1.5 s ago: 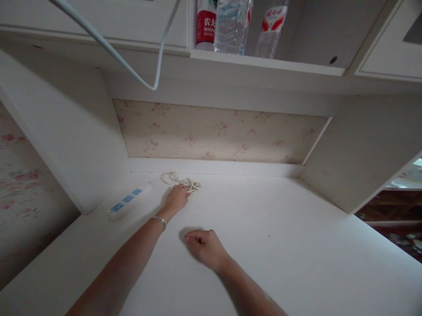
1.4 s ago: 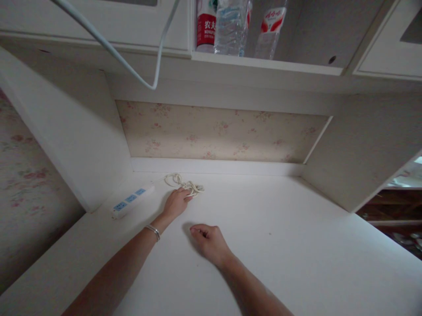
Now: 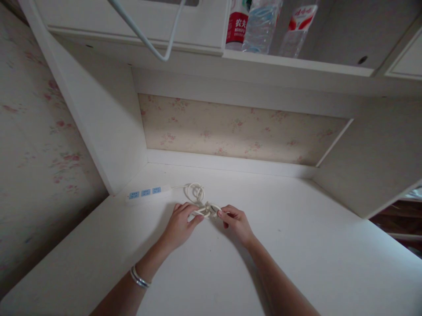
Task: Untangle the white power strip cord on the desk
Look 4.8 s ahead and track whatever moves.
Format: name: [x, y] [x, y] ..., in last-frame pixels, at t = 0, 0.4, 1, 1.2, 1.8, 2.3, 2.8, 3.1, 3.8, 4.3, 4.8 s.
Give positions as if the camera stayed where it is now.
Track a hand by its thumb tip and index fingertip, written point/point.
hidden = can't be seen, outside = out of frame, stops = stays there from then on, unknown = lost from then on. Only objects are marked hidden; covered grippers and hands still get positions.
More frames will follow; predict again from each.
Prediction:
white power strip with cord: [201, 205] [205, 209] [205, 202] [205, 204] [206, 211] [205, 216] [205, 219] [206, 220] [203, 209] [207, 219] [205, 214]
left hand: [203, 215]/[202, 212] [205, 226]/[202, 220] [197, 208]/[196, 212] [196, 207]/[197, 211] [203, 215]/[196, 228] [206, 221]/[203, 221] [208, 219]/[211, 214] [206, 215]/[212, 213] [204, 217]/[205, 224] [201, 213]/[201, 217] [196, 206]/[195, 209]
right hand: [220, 212]/[219, 215] [228, 205]/[226, 210] [220, 210]/[216, 213] [215, 216]/[211, 219] [227, 210]/[220, 203] [226, 216]/[215, 207] [221, 222]/[209, 211] [217, 218]/[211, 212] [211, 217]/[211, 224] [220, 211]/[218, 222] [218, 210]/[219, 219]

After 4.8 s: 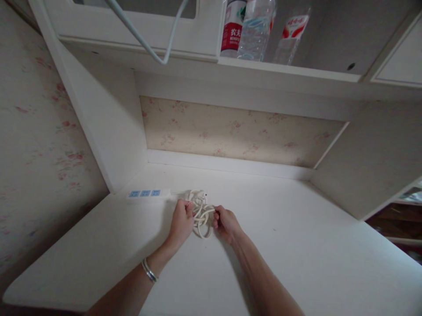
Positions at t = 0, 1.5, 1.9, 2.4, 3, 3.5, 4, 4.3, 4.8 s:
left hand: [193, 204]/[192, 207] [204, 229]/[211, 218] [196, 206]/[199, 211] [195, 206]/[196, 212] [189, 201]/[191, 207] [188, 206]/[192, 198] [203, 230]/[207, 229] [205, 223]/[208, 223] [205, 226]/[209, 226]
right hand: [214, 208]/[215, 217] [230, 200]/[229, 208] [234, 198]/[233, 203] [226, 202]/[224, 208] [209, 216]/[211, 225] [217, 208]/[216, 216] [222, 204]/[217, 210] [219, 206]/[218, 205] [228, 199]/[224, 203]

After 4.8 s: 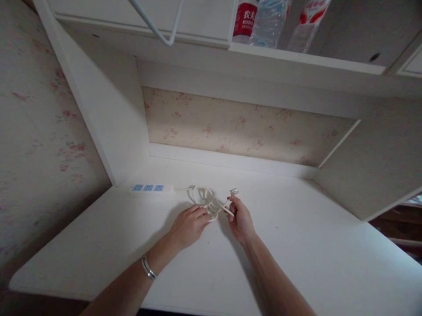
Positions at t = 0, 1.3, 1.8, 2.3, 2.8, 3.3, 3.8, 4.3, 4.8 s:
white power strip with cord: [209, 203] [208, 200] [205, 199] [205, 198] [203, 201] [208, 209] [210, 210] [213, 219] [204, 203]
left hand: [209, 222]/[212, 222] [204, 214]/[210, 209] [202, 208]/[206, 207] [195, 199]/[198, 197] [195, 198]/[196, 195] [193, 224]/[206, 231] [204, 218]/[205, 211] [212, 221]/[214, 217] [203, 206]/[199, 193]
right hand: [232, 196]/[228, 200] [244, 195]/[238, 203] [215, 216]/[212, 207] [217, 208]/[213, 206] [228, 198]/[224, 198] [242, 194]/[236, 198] [249, 192]/[245, 193] [252, 193]/[248, 192] [240, 195]/[236, 197]

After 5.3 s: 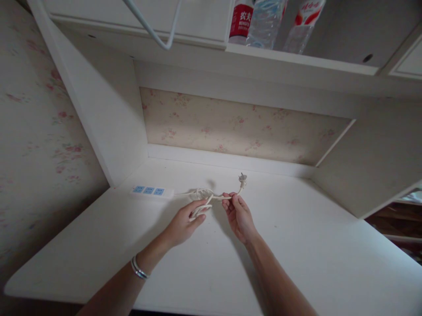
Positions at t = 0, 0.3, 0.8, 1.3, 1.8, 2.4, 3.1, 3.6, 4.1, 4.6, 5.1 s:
white power strip with cord: [206, 201] [205, 201] [210, 208] [209, 203] [210, 202] [210, 197] [210, 196] [211, 196] [210, 205] [207, 208] [210, 211]
left hand: [206, 215]/[208, 202] [200, 203]/[205, 198] [211, 224]/[212, 208] [211, 221]/[206, 222] [192, 198]/[195, 207] [204, 215]/[195, 224] [198, 204]/[201, 208] [200, 206]/[204, 203] [205, 216]/[211, 213] [204, 216]/[208, 205] [207, 218]/[210, 214]
right hand: [234, 196]/[232, 195] [231, 198]/[231, 197] [223, 199]/[216, 206] [212, 211]/[211, 223] [231, 200]/[227, 210] [241, 195]/[235, 197] [249, 194]/[244, 199] [235, 201]/[234, 202] [221, 208]/[215, 200] [217, 211]/[211, 205] [217, 211]/[213, 205]

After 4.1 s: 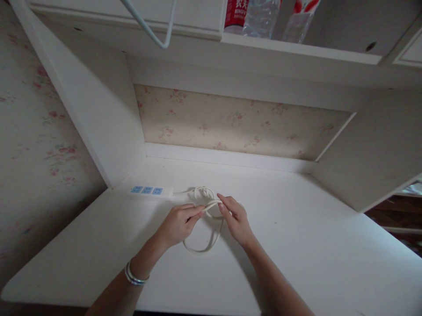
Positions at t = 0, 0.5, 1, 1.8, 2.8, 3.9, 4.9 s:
white power strip with cord: [210, 204] [206, 207] [209, 210] [209, 207] [215, 212] [208, 204] [211, 196]
left hand: [204, 215]/[211, 211] [204, 215]/[207, 204] [207, 216]/[209, 212] [197, 203]/[199, 199] [214, 229]/[213, 227] [192, 207]/[195, 195] [204, 194]/[202, 190]
right hand: [221, 207]/[215, 198] [216, 210]/[210, 203] [216, 210]/[213, 203] [245, 198]/[251, 216] [270, 188]/[270, 186] [264, 187]/[263, 188] [303, 174]/[298, 176]

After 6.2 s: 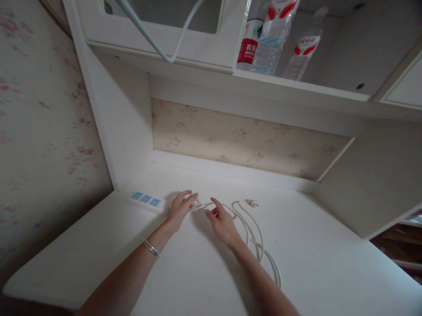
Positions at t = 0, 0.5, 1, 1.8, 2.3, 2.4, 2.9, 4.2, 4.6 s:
white power strip with cord: [200, 206] [203, 209] [210, 205] [210, 207] [217, 213] [217, 214] [213, 216] [193, 188] [194, 194]
left hand: [197, 196]/[193, 192] [200, 205]/[198, 204] [198, 209]/[204, 202] [203, 214]/[205, 216] [211, 225]/[215, 226] [209, 226]/[212, 229] [205, 205]/[203, 213] [173, 182]/[168, 198] [181, 187]/[186, 186]
right hand: [209, 209]/[211, 198] [212, 206]/[211, 210] [222, 206]/[223, 201] [220, 208]/[219, 203] [230, 205]/[228, 205] [228, 206]/[226, 205] [231, 242]/[227, 228] [311, 198]/[311, 195] unknown

